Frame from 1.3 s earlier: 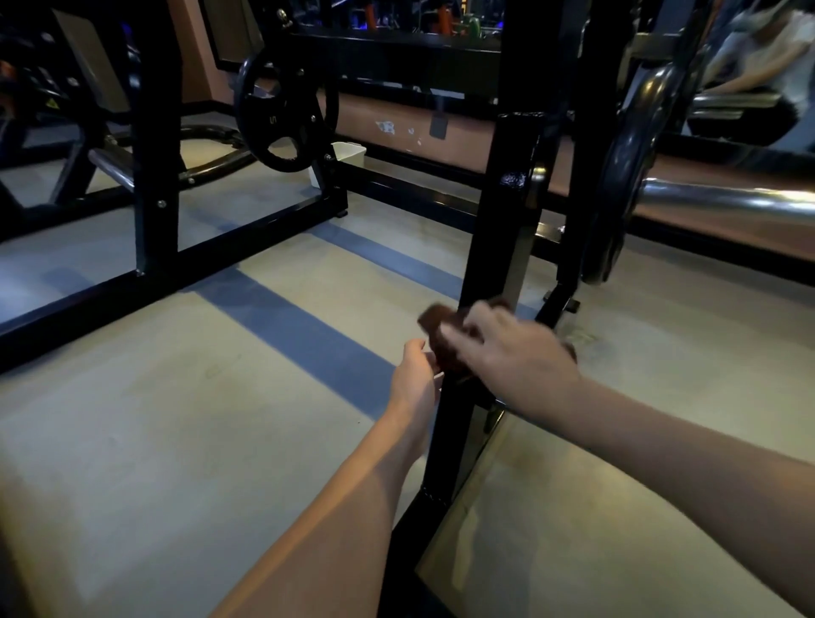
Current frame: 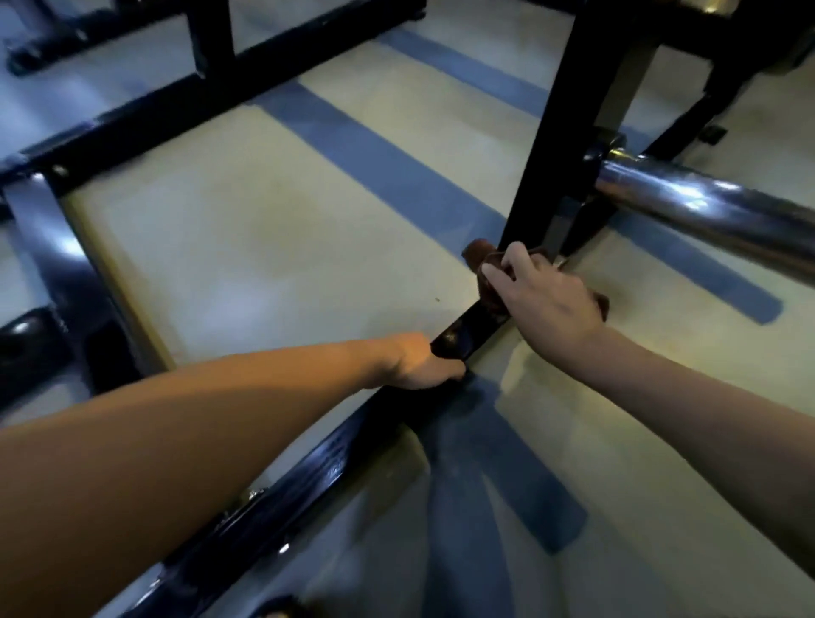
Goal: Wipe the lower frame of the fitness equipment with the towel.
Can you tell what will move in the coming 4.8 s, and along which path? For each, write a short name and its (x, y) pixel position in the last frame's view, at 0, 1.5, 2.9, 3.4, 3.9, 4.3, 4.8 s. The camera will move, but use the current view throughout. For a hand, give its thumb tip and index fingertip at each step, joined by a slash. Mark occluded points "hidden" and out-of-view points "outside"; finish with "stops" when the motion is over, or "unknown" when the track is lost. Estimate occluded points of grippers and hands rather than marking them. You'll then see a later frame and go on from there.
brown towel: (499, 275) (304, 478) outside outside outside outside (179, 573)
left hand: (464, 369)/(439, 376) outside outside outside outside outside outside
right hand: (517, 298)/(495, 265) (309, 489)/(301, 451) outside outside outside outside (187, 586)/(185, 545)

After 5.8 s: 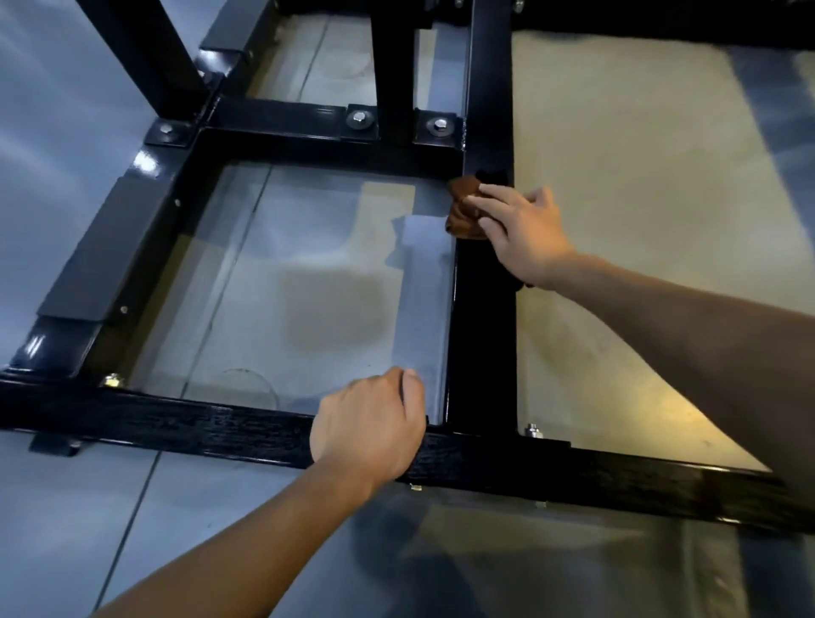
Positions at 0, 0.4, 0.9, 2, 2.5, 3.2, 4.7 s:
brown towel: (470, 213) (469, 322) (457, 263) (476, 368) hidden hidden hidden
left hand: (407, 365)/(401, 406) (408, 367)/(400, 411) (407, 366)/(396, 411) (358, 368)/(376, 382) unknown
right hand: (480, 214)/(472, 198) (483, 324)/(463, 304) (470, 265)/(454, 244) (475, 326)/(456, 308) unknown

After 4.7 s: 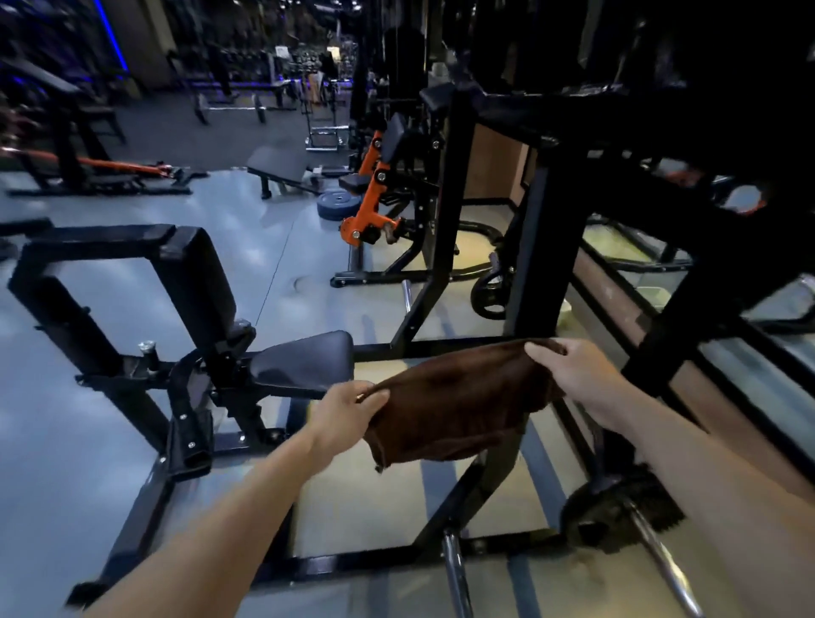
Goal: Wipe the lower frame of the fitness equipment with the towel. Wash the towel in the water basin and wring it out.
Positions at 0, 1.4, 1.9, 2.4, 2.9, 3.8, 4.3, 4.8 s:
brown towel: (458, 401) outside outside outside outside (687, 238) (614, 245) (566, 276)
left hand: (386, 388)/(390, 407) (750, 394)/(753, 416) outside outside outside (673, 246)/(685, 239) (604, 247)/(601, 248) (555, 279)/(555, 279)
right hand: (525, 342)/(518, 355) outside outside outside outside (693, 235)/(691, 234) (626, 241)/(623, 240) (573, 273)/(572, 272)

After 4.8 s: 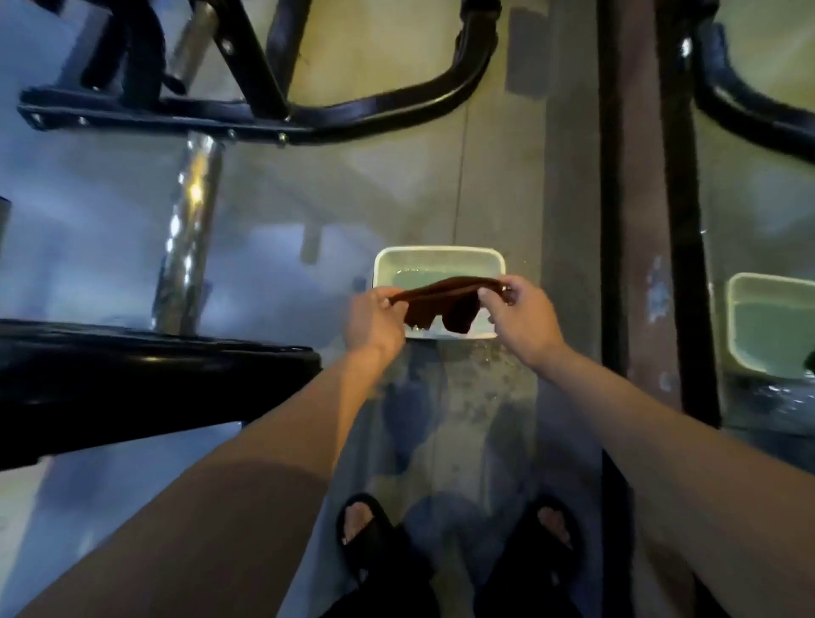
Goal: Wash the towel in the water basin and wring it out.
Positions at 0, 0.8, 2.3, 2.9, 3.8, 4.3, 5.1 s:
left hand: (400, 306)/(408, 299) (406, 303)/(405, 303) (412, 277)/(408, 289) (423, 319)/(419, 316) (440, 271)/(442, 281) (435, 282)/(434, 253) (427, 306)/(427, 289)
right hand: (482, 291)/(481, 289) (459, 304)/(460, 309) (462, 274)/(460, 280) (455, 312)/(462, 315) (432, 308)/(430, 290) (448, 300)/(448, 285) (445, 316)/(446, 296)

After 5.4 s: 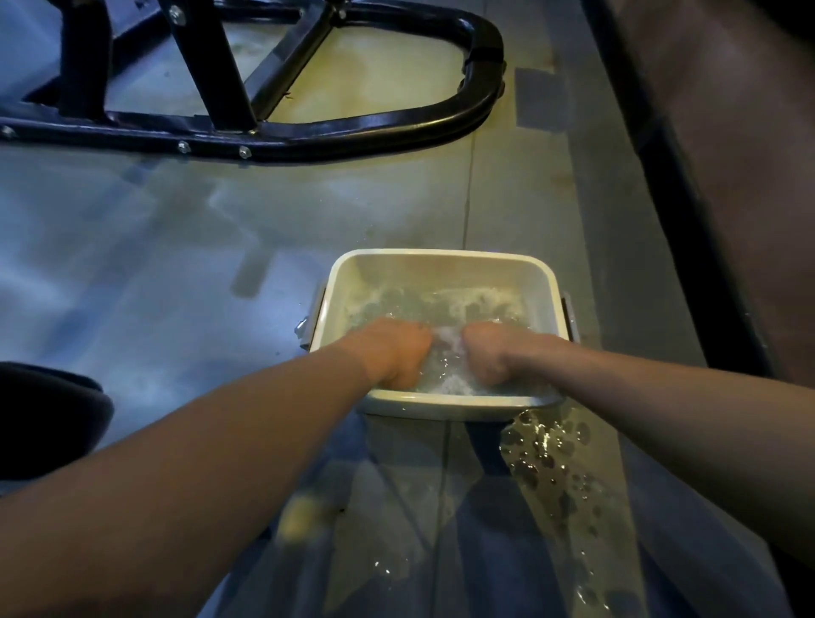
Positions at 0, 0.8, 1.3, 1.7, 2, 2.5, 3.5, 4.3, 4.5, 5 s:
brown towel: (442, 331) (442, 320) (450, 310) (451, 310) (449, 312) (453, 294) (453, 305) (461, 304) (462, 306) (450, 296)
left hand: (409, 369)/(423, 357) (441, 363)/(431, 335) (443, 302)/(442, 313) (467, 354)/(449, 347) (430, 320)/(440, 295) (441, 305)/(432, 301) (440, 308)/(453, 276) (501, 291)/(498, 333) (475, 360)/(459, 346) (440, 305)/(463, 260)
right hand: (478, 362)/(476, 369) (467, 301)/(459, 316) (464, 335)/(461, 270) (467, 319)/(460, 304) (463, 329)/(475, 335) (451, 326)/(465, 248) (444, 335)/(451, 335) (485, 290)/(468, 253) (462, 314)/(476, 289) (448, 335)/(458, 332)

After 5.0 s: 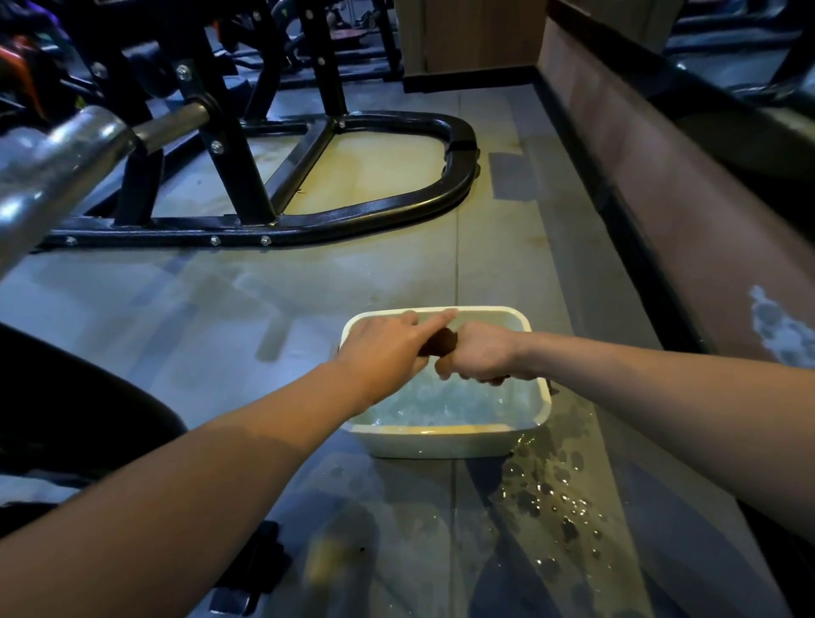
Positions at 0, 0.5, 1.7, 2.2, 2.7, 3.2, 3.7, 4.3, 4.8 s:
brown towel: (441, 343) (434, 355) (451, 330) (440, 357) (451, 350) (446, 286) (486, 252) (460, 295) (451, 271)
left hand: (433, 350)/(448, 313) (454, 339)/(462, 361) (443, 338)/(445, 312) (478, 345)/(474, 373) (434, 353)/(434, 345) (439, 320)/(434, 311) (477, 299)/(456, 269) (437, 247)/(423, 251) (359, 247)/(365, 242)
right hand: (442, 376)/(450, 373) (457, 366)/(434, 312) (451, 358)/(451, 311) (460, 336)/(447, 317) (467, 363)/(470, 370) (471, 307)/(483, 271) (505, 221)/(472, 242) (476, 240)/(457, 251) (536, 230)/(523, 231)

